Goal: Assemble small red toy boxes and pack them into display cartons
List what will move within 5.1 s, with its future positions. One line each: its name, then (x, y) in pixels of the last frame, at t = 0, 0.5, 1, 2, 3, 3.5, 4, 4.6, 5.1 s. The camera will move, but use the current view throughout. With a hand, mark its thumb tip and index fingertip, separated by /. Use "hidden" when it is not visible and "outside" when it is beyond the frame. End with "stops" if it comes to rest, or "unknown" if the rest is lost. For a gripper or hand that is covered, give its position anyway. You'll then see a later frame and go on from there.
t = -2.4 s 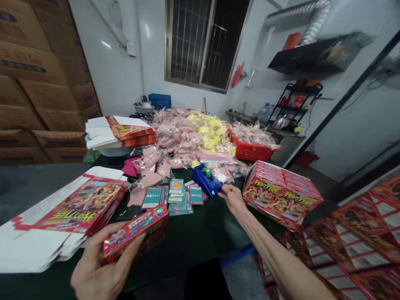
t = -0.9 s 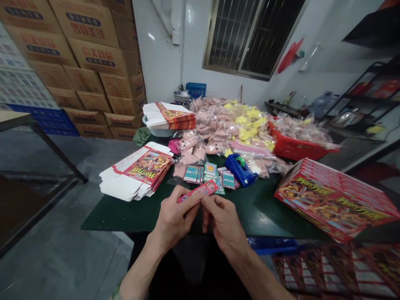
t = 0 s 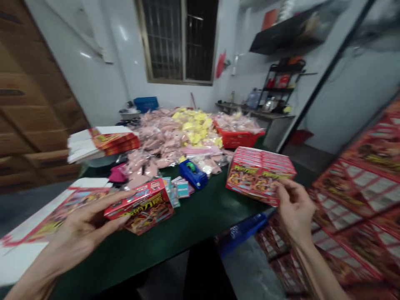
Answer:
red toy box: (143, 208) (262, 179) (267, 185) hidden hidden (241, 190) stops
red toy box: (53, 218) (53, 218) (53, 218) (53, 218) (80, 224) (135, 217) (127, 221) (124, 220) (123, 221)
left hand: (129, 214)/(133, 191) (250, 171)/(266, 163) (264, 175)/(277, 170) (135, 192)/(138, 183) (91, 239)/(49, 224) (131, 230)/(128, 222) (131, 234)/(125, 225) (99, 219)/(111, 211) (104, 206)/(102, 199)
right hand: (275, 187)/(275, 182) (291, 182)/(292, 175) (285, 193)/(281, 184) unknown

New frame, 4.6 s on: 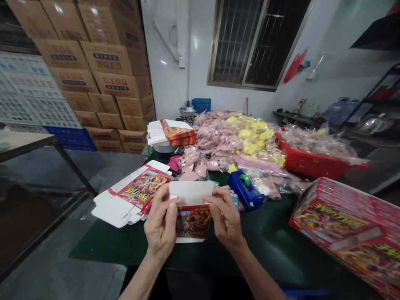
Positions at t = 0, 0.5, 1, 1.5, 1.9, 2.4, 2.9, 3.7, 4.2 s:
red toy box: (191, 217) (191, 217) (193, 215) (192, 220) (196, 226) (199, 226) (195, 229) (193, 239) (199, 240)
left hand: (172, 206)/(179, 200) (178, 195)/(176, 188) (170, 202)/(180, 198) (179, 203)/(186, 199) (182, 206)/(186, 205) (186, 220)/(193, 217) (187, 214)/(198, 204) (182, 215)/(191, 216) (193, 246)/(200, 219)
right hand: (214, 205)/(203, 200) (214, 208)/(209, 204) (215, 204)/(205, 197) (208, 199)/(203, 197) (210, 202)/(207, 204) (215, 214)/(212, 209) (203, 221)/(205, 205) (201, 234)/(213, 214) (203, 240)/(201, 225)

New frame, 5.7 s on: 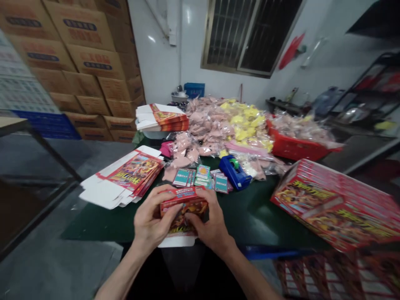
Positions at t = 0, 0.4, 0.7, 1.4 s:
red toy box: (184, 212) (177, 201) stops
left hand: (177, 204)/(174, 197) (170, 199)/(169, 192) (170, 206)/(170, 201) (172, 201)/(169, 194)
right hand: (192, 215)/(200, 192) (250, 168)/(249, 171) (244, 169)/(245, 170) (249, 178)/(248, 178)

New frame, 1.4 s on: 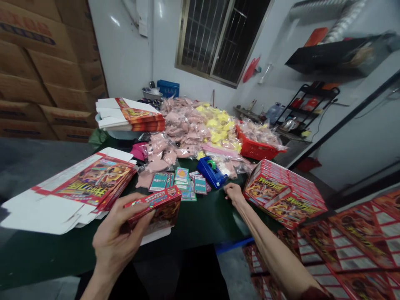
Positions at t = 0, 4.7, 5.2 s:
right hand: (225, 178)/(224, 178) (223, 140)/(224, 137) (226, 141)/(228, 138)

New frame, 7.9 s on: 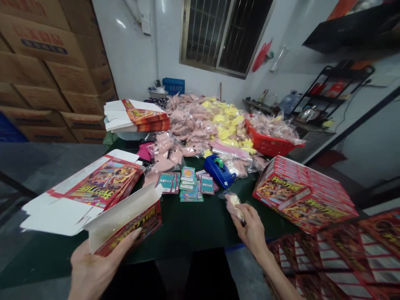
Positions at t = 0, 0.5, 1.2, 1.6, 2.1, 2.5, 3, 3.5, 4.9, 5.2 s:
red toy box: hidden hidden (130, 228) (132, 229) (129, 229) (131, 226) (181, 217) (172, 227) (176, 228) (173, 220)
teal card packet: (207, 185) (207, 185) (208, 188) (207, 167) (189, 175) (189, 178) (212, 205) hidden hidden hidden
teal card packet with orange picture: (188, 174) (188, 174) (188, 174) (188, 174) (187, 178) (186, 177) (212, 205) hidden hidden hidden
right hand: (235, 217)/(236, 209) (217, 184)/(216, 172) (208, 194)/(212, 199) (210, 171)/(205, 168) (187, 179)/(191, 179) (185, 180)/(188, 181) (223, 199)/(216, 197) (189, 234)/(179, 221) (185, 247)/(170, 232) (198, 220)/(197, 205)

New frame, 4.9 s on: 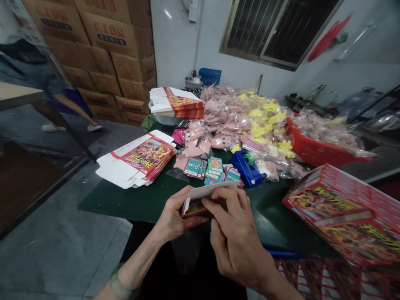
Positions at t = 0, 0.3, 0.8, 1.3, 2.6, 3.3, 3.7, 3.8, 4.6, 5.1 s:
red toy box: (205, 203) (202, 196) (188, 189) (187, 188) (180, 197) (183, 194) (190, 189) (192, 188) (198, 189) (199, 191)
left hand: (209, 218)/(204, 200) (196, 201)/(177, 176) (179, 193)/(165, 177) (170, 174)/(168, 160) (174, 179)/(177, 182) (173, 195)/(174, 190) (186, 194)/(179, 183) (189, 193)/(183, 183) (194, 195)/(191, 185) (195, 193)/(192, 186)
right hand: (214, 219)/(202, 203) (229, 200)/(231, 185) (205, 187)/(214, 172) (210, 185)/(215, 169) (204, 196)/(197, 188) (197, 206)/(196, 191) (210, 194)/(222, 174) (242, 178)/(245, 169) (253, 168)/(253, 170) (261, 178)/(258, 177)

